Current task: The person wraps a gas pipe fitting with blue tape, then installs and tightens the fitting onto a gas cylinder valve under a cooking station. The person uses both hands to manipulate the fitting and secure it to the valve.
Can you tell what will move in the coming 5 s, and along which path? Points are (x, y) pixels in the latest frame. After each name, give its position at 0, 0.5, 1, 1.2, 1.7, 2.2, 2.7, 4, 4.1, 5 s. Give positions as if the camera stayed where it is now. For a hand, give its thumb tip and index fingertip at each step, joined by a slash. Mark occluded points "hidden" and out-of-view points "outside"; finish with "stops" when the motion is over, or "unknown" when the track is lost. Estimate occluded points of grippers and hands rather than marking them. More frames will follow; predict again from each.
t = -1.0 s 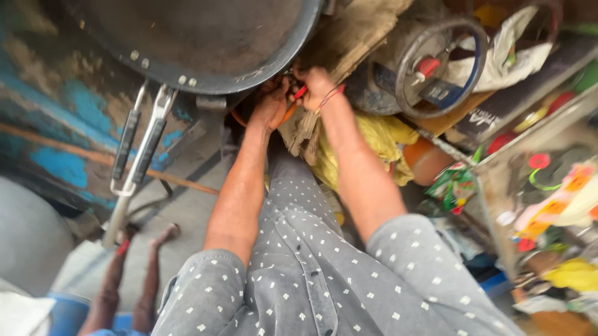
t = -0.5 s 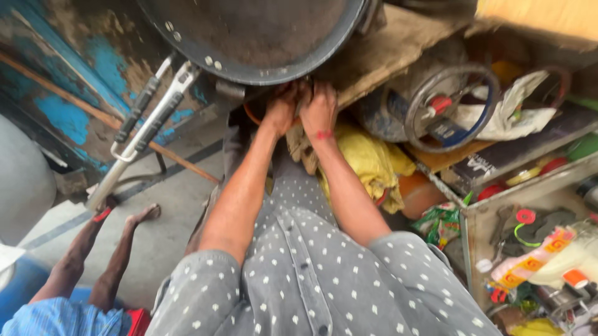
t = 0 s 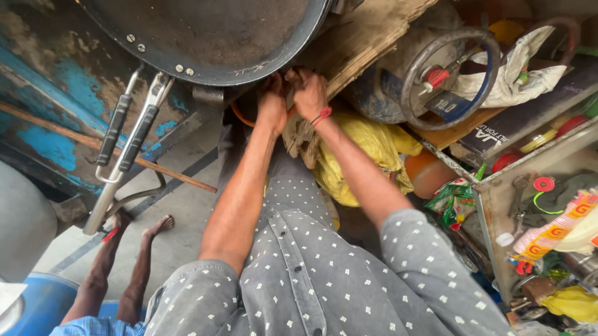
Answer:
brass gas fitting with red lever on orange hose: (290, 86) (294, 91) (283, 90) (283, 82) (274, 84) (269, 76) (283, 62) (284, 70) (280, 76) (278, 68)
left hand: (275, 77)/(283, 74) (288, 78)/(289, 82) (285, 76)/(280, 75) (286, 79)/(272, 84) (271, 76)/(266, 84) (254, 76)/(264, 67) (276, 67)/(276, 44) (275, 72)/(280, 65) (276, 73)/(279, 65) (273, 51)/(273, 56)
right hand: (290, 75)/(294, 83) (290, 102)/(300, 87) (285, 99)/(292, 86) (284, 95)/(289, 75) (277, 94)/(282, 71) (276, 81)/(282, 65) (288, 62)/(289, 47) (285, 51)/(283, 59) (283, 54)/(280, 63) (303, 115)/(305, 103)

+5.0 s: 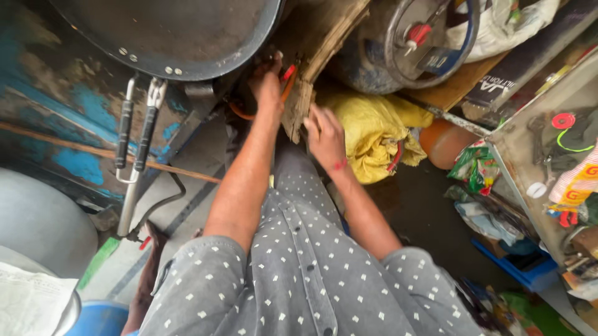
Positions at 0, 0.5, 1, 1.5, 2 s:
brass gas fitting with red lever on orange hose: (283, 71) (285, 101) (296, 162) (398, 325) hidden
left hand: (279, 53)/(278, 58) (288, 101)/(274, 101) (225, 265)/(221, 255) outside outside
right hand: (310, 119)/(313, 106) (296, 109)/(298, 99) (296, 152)/(300, 149) (405, 329)/(407, 326) outside

